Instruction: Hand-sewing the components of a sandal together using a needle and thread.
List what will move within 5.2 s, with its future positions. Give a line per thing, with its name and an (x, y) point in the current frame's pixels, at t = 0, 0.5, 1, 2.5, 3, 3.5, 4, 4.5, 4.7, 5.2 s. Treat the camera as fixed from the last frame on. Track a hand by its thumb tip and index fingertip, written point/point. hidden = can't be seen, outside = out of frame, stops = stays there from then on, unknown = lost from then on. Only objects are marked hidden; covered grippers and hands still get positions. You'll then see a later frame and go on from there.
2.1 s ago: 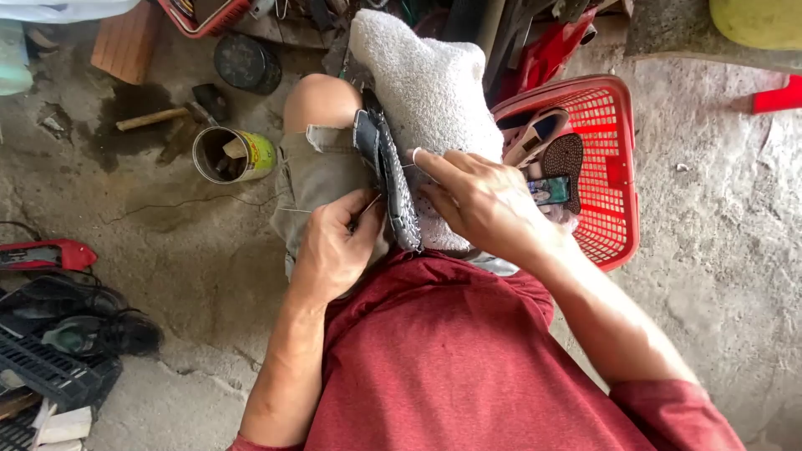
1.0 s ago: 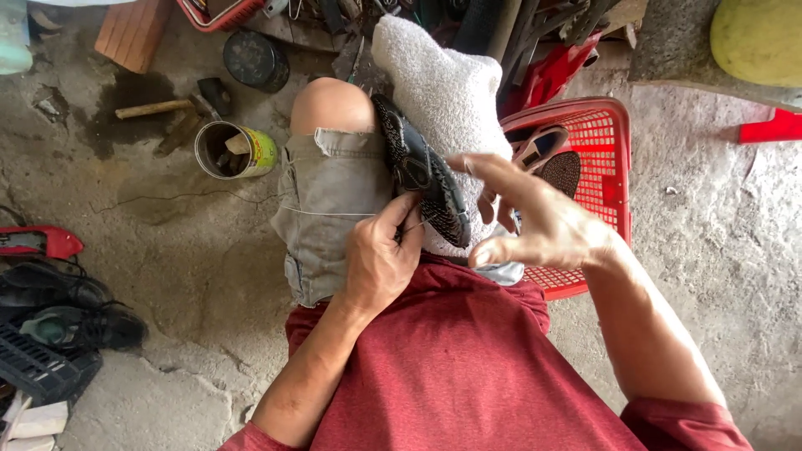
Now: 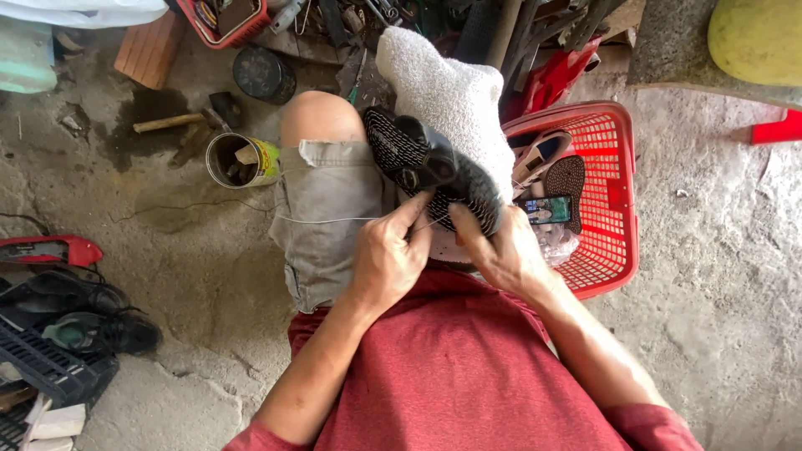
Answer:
black sandal with white stitching: (435, 169) (445, 168) (450, 165) (447, 164) (452, 159) (452, 160) (418, 180) (415, 184) (404, 193) (346, 188)
sewing awl needle: (415, 231) (416, 205) (421, 178) (429, 179) (435, 169) (434, 170) (393, 188) (397, 184) hidden hidden
white thread: (328, 220) (345, 208) hidden hidden hidden hidden hidden hidden hidden (390, 209)
left hand: (420, 215)/(436, 196) (393, 251)/(411, 218) (398, 212)/(423, 187) (404, 201)/(428, 185) (414, 186)/(428, 170) (418, 183)/(423, 181) (370, 194)/(389, 187) (377, 202)/(393, 190) (386, 212)/(399, 197) (339, 213)/(329, 186)
right hand: (455, 207)/(462, 225) (471, 199)/(459, 231) (480, 192)/(473, 225) (477, 200)/(472, 210) (493, 182)/(485, 166) (490, 182)/(479, 165) (429, 228)/(441, 204) (420, 232)/(434, 196) (407, 249)/(425, 201) (374, 248)/(381, 230)

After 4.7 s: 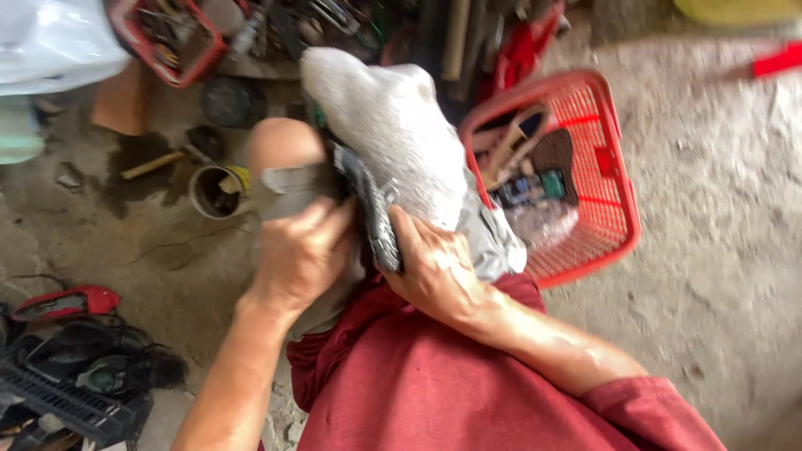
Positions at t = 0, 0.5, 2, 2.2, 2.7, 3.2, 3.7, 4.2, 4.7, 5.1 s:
black sandal with white stitching: (368, 207) (310, 213) (313, 209) (316, 213) (321, 211) (294, 208) (345, 194) (355, 183) (375, 172) (368, 187)
sewing awl needle: hidden hidden (347, 197) (350, 199) (247, 275) (271, 264) (315, 229) (342, 224) (361, 210) (353, 235)
white thread: hidden (349, 235) (342, 188) (336, 193) (281, 237) (274, 228) (247, 258) (273, 246) (270, 248) (279, 245)
left hand: (351, 231)/(360, 215) (304, 241)/(289, 216) (302, 236)/(295, 225) (298, 245)/(285, 229) (282, 265)/(255, 273) (289, 239)/(303, 237) (323, 232)/(324, 247) (343, 227)/(336, 253) (356, 213)/(354, 204) (357, 221)/(361, 218)
right hand: (380, 263)/(388, 212) (340, 271)/(346, 252) (355, 197)/(335, 173) (355, 189)/(329, 150) (366, 205)/(348, 197) (336, 247)/(347, 161) (366, 227)/(366, 189) (381, 209)/(385, 210) (412, 194)/(416, 224) (385, 205)/(394, 224)

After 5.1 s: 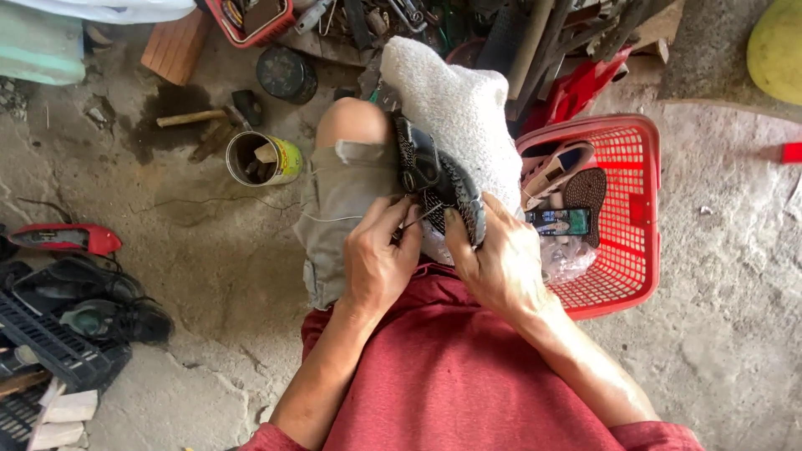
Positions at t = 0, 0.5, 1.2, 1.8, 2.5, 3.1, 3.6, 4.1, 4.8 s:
black sandal with white stitching: (439, 180) (437, 174) (416, 183) (422, 177) (424, 171) (421, 176) (408, 194) (386, 196) (377, 203)
sewing awl needle: (409, 224) (419, 238) (383, 217) (385, 226) (394, 207) (410, 222) (360, 241) (339, 235) hidden
white thread: (336, 219) (342, 218) (318, 221) (315, 221) (319, 212) (319, 216) (318, 221) (450, 205) (450, 205)
left hand: (416, 212)/(420, 210) (414, 223)/(421, 203) (398, 211)/(393, 198) (408, 216)/(410, 212) (413, 195)/(413, 186) (415, 228)/(411, 252) (381, 232)/(382, 226) (360, 229)/(367, 224) (375, 224)/(367, 215)
right hand: (458, 201)/(456, 222) (459, 206)/(458, 237) (432, 232)/(445, 242) (447, 228)/(456, 240) (437, 243)/(453, 207) (433, 241)/(448, 210) (414, 265)/(435, 215) (581, 229)/(602, 199) (556, 238)/(596, 204)

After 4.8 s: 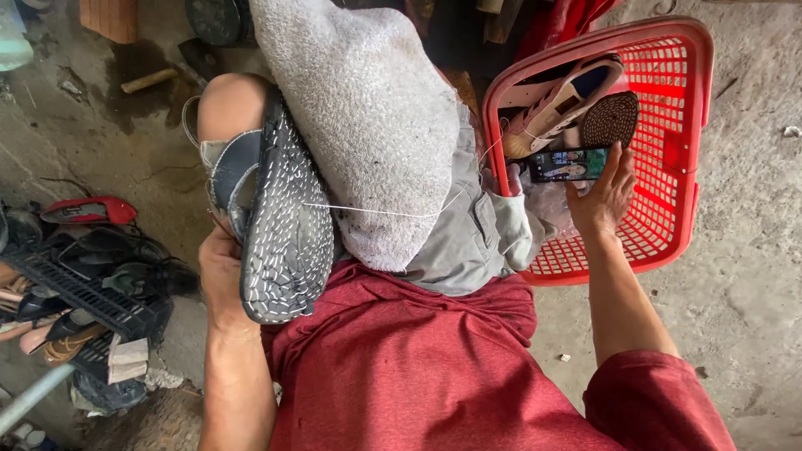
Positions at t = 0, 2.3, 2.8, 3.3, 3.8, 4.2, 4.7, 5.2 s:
black sandal with white stitching: (281, 210) (265, 208) (285, 199) (285, 199) (294, 193) (286, 203) (320, 193) (344, 181)
sewing awl needle: hidden (199, 270) (170, 345) (164, 299) (272, 253) (278, 268) (289, 267) (198, 272)
white thread: (376, 212) (376, 212) (278, 228) (262, 244) (272, 202) (245, 182) (246, 189) (284, 211)
left hand: (285, 234)/(274, 224) (237, 274)/(244, 263) (184, 363)/(201, 363) (171, 298)/(169, 289) (273, 255)/(293, 236) (281, 267)/(303, 254) (288, 266)/(313, 258) (181, 272)/(197, 251)
right hand: (567, 186)/(620, 143) (370, 356)/(301, 299) (339, 194)/(329, 193) (454, 171)/(433, 114) (328, 213)/(335, 201) (291, 342)/(318, 181) (380, 293)/(405, 264) (374, 223)/(384, 264)

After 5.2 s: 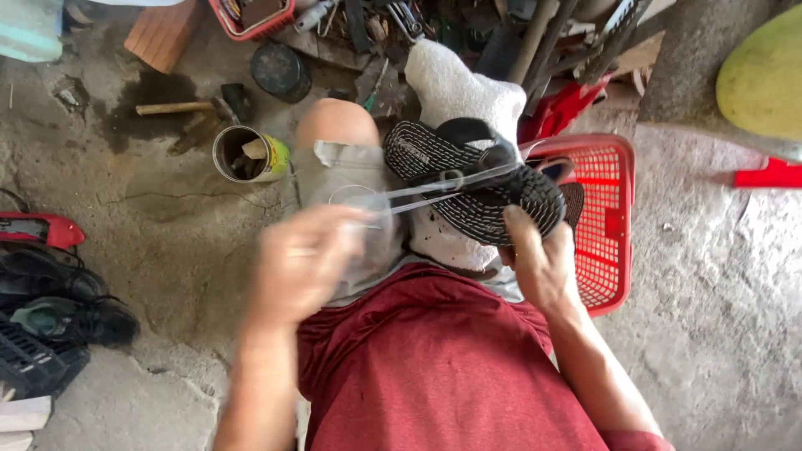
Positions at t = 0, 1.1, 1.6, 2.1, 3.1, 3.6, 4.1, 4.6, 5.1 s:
black sandal with white stitching: (474, 179) (484, 177) (489, 175) (490, 177) (422, 199) (397, 210) (407, 204) stops
sewing awl needle: (367, 225) (467, 196) (479, 198) (478, 198) (405, 207) (359, 225) (421, 204) (421, 208) (336, 251)
white thread: (420, 197) (385, 192) (385, 192) (385, 192) (385, 192) (466, 206) (442, 207) (429, 205) (365, 229)
left hand: (353, 223)/(371, 207) (443, 231)/(459, 197) (453, 231)/(473, 198) (453, 230)/(474, 197) (391, 222)/(405, 218) (370, 226)/(368, 231) (387, 217)/(372, 227) (397, 226)/(371, 229) (371, 256)/(331, 269)
right hand: (507, 205)/(498, 244) (511, 205)/(517, 223) (515, 202)/(507, 202) (517, 202)/(507, 194) (425, 265)/(437, 221) (509, 182)/(524, 173) (462, 208)/(454, 206) (446, 215)/(443, 160) (447, 240)/(432, 237)

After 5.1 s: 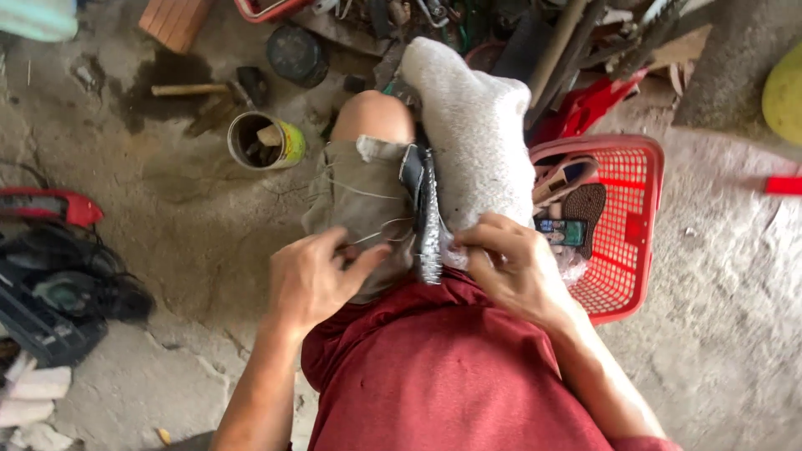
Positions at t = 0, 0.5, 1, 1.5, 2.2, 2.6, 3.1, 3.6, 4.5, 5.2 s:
black sandal with white stitching: (424, 213) (424, 207) (435, 208) (448, 207) (469, 193) (468, 194) (459, 207) (441, 211) (458, 197) (467, 198)
sewing awl needle: (351, 251) (384, 240) (405, 252) (423, 245) (457, 246) (462, 242) (173, 295) (259, 285) (440, 263) (458, 270)
white thread: (382, 232) (346, 196) (356, 196) (368, 199) (365, 193) (366, 193) (318, 242) (385, 234) (348, 243) (365, 245)
left hand: (387, 258)/(346, 268) (391, 248)/(398, 241) (417, 249)/(404, 269) (423, 237)/(406, 265) (425, 226)/(447, 202) (441, 227)/(447, 220) (206, 280)/(195, 281) (342, 243)/(336, 217) (449, 244)/(463, 231) (460, 242)/(474, 228)
right hand: (466, 247)/(451, 244) (450, 304)/(471, 289) (445, 282)/(463, 230) (466, 271)/(483, 255) (523, 255)/(508, 272) (521, 256)/(511, 272) (485, 274)/(503, 273) (568, 191)/(572, 180) (587, 218)/(578, 246) (513, 280)/(500, 237)

